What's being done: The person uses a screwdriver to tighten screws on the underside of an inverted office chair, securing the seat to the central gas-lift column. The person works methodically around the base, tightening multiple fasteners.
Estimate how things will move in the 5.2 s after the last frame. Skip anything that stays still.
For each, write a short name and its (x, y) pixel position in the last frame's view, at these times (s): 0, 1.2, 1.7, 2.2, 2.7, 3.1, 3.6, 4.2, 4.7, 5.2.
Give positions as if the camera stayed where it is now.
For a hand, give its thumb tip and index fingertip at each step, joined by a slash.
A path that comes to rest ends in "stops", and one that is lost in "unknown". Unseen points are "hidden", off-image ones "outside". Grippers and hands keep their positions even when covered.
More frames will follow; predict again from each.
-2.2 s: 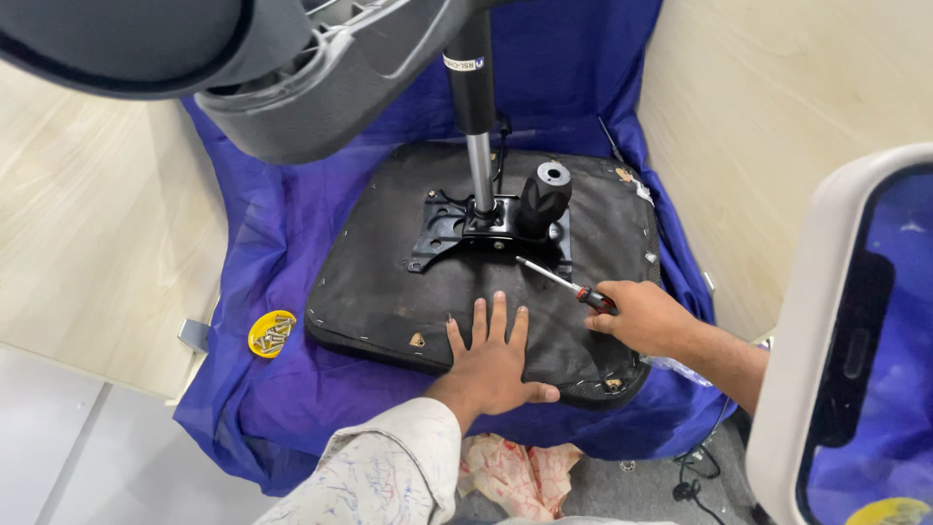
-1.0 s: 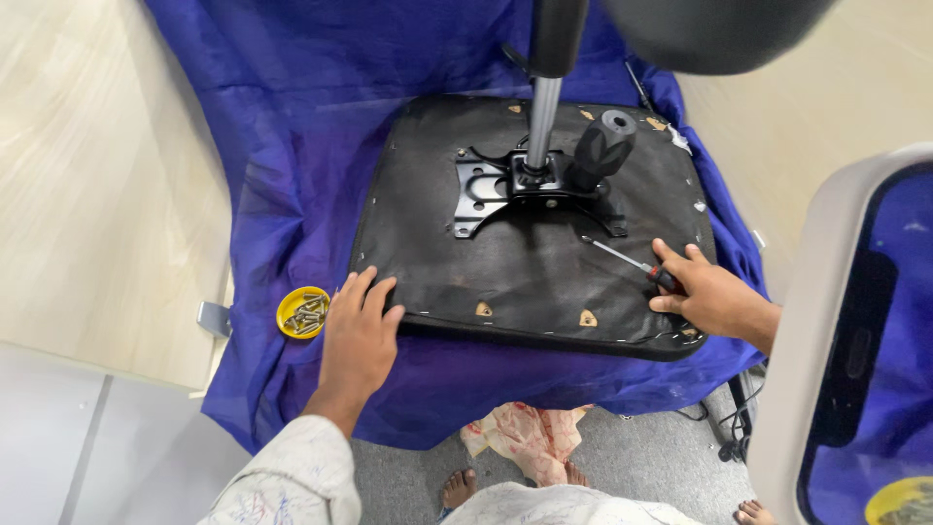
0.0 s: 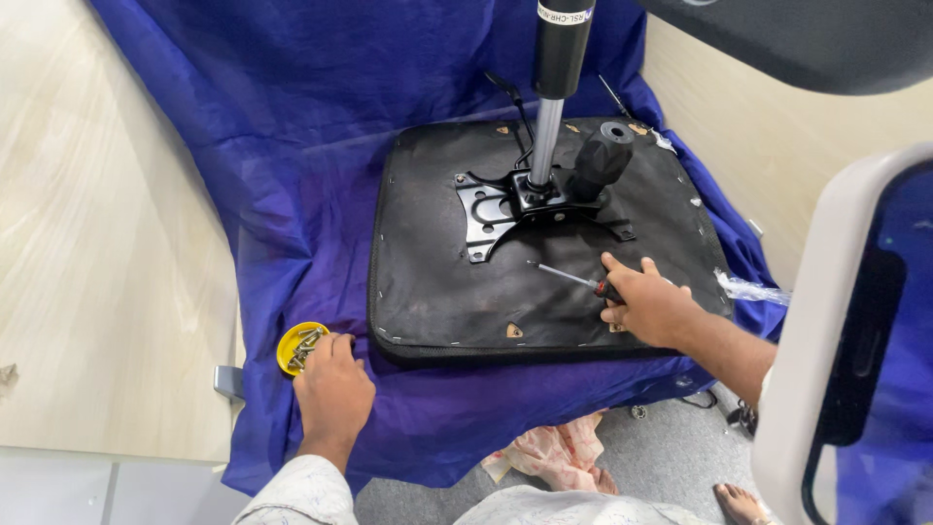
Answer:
red and black screwdriver: (595, 286) (628, 279) (616, 279) (629, 273) (558, 208) (529, 184) (519, 156) (484, 127) (481, 131) (476, 124)
black office chair: (539, 216) (540, 226) (555, 170) stops
left hand: (360, 360)/(347, 335) (414, 364)/(408, 387) (507, 286)/(497, 264) (518, 281)/(506, 253) (521, 286)/(499, 275) (543, 278)/(523, 277) (487, 211)/(476, 190) (474, 186)/(468, 188) (463, 189)/(458, 190) (458, 195)/(459, 191)
right hand: (607, 322)/(604, 270) (644, 309)/(633, 253) (633, 311)/(631, 259) (640, 302)/(629, 255) (590, 240)/(568, 203) (546, 203)/(535, 173) (530, 156)/(528, 135) (501, 110)/(490, 72) (502, 110)/(489, 75) (488, 106)/(465, 70)

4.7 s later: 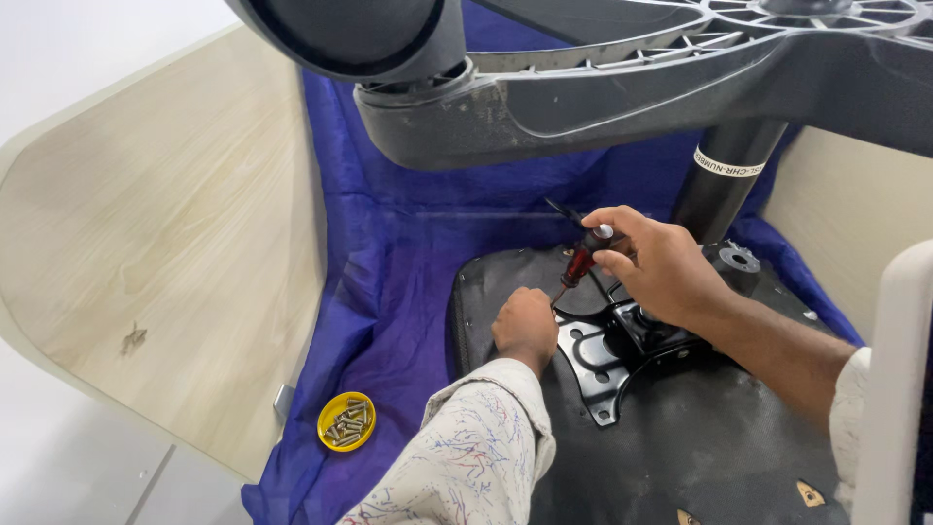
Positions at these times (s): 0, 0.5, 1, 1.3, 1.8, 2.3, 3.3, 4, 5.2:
red and black screwdriver: (574, 270) (571, 263) (566, 261) (558, 267) (557, 267) (551, 264) (556, 260) (550, 259) (555, 267)
right hand: (599, 257)/(593, 223) (586, 250)/(571, 215) (578, 237)/(559, 230) (570, 249)/(552, 237) (570, 249)/(545, 233) (563, 243)/(541, 227) (561, 237)/(554, 219) (577, 241)/(540, 222) (565, 236)/(540, 218)

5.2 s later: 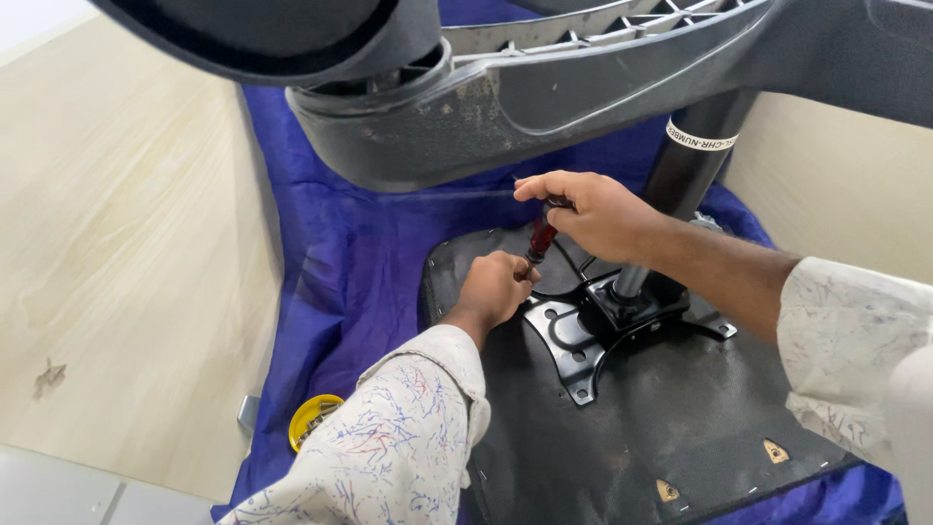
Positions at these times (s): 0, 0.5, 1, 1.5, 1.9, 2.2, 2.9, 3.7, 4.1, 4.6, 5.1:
black office chair: (622, 312) (622, 312) (622, 312) (622, 312) (622, 312) (622, 312) (616, 294) stops
left hand: (528, 282)/(534, 276) (527, 276)/(528, 274) (541, 264)/(534, 254) (535, 255)/(527, 249) (538, 257)/(528, 256) (538, 257)/(527, 251) stops
right hand: (546, 212)/(518, 194) (540, 224)/(503, 213) (543, 213)/(515, 200) (604, 129)/(574, 105) (539, 181)/(548, 169) (542, 206)/(543, 188) (680, 47)/(563, 84) (541, 219)/(527, 192) (549, 207)/(528, 199) (534, 206)/(528, 194) (532, 205)/(531, 186)

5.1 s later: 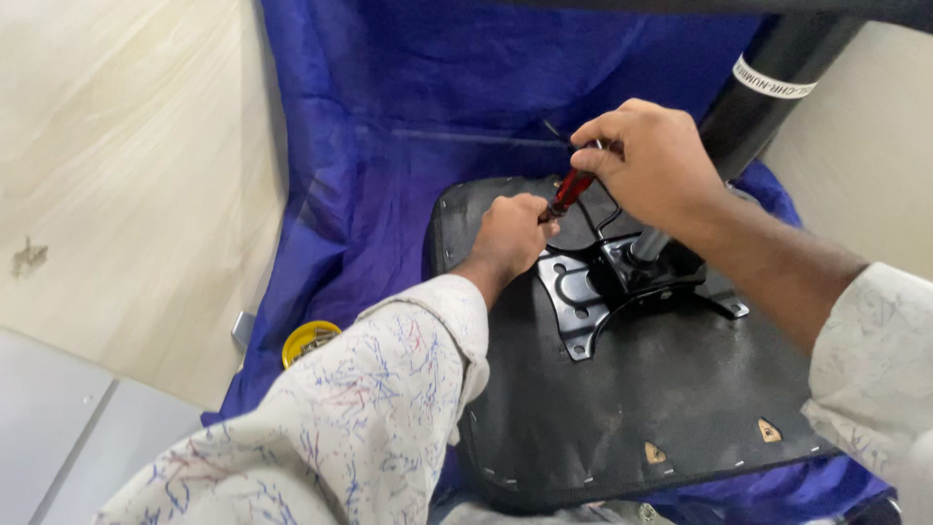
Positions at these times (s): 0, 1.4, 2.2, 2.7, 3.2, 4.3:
left hand: (557, 221)/(549, 217) (559, 229)/(545, 222) (558, 233)/(546, 227) (551, 238)/(545, 229) (553, 238)/(550, 232) (549, 251)/(542, 243)
right hand: (574, 156)/(578, 136) (579, 155)/(579, 134) (591, 154)/(566, 140) (582, 153)/(564, 131) (587, 157)/(569, 140) (586, 162)/(566, 151)

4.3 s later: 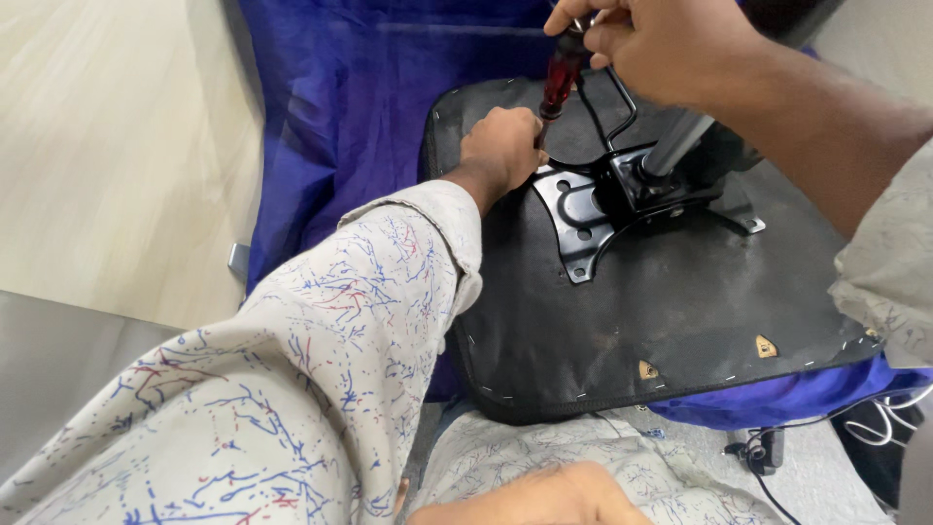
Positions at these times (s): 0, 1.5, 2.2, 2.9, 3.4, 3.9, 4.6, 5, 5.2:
red and black screwdriver: (557, 88) (535, 74) (530, 83) (539, 81) (537, 76) (530, 74) (541, 77) (544, 77) (550, 74)
left hand: (544, 158)/(536, 150) (537, 121)/(523, 134) (534, 125)/(519, 131) (535, 128)/(523, 132) (536, 124)/(523, 129) (537, 121)/(526, 128) (533, 121)/(526, 123) stops
right hand: (578, 37)/(554, 25) (531, 37)/(524, 16) (521, 44)/(516, 25) (544, 35)/(529, 18) (552, 30)/(536, 13) (546, 23)/(520, 13) (554, 35)/(537, 19) (552, 27)/(536, 13) (556, 28)/(556, 2)

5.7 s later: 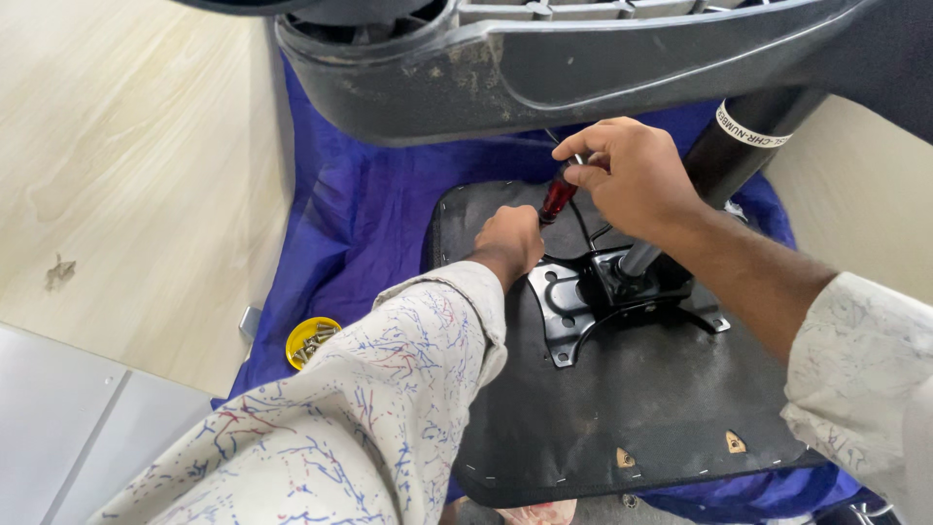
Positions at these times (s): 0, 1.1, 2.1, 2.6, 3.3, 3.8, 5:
left hand: (531, 237)/(530, 231) (530, 239)/(530, 232) (528, 242)/(530, 235) (531, 239)/(532, 235) (536, 237)/(534, 231) (545, 237)/(535, 228) (559, 216)/(557, 207)

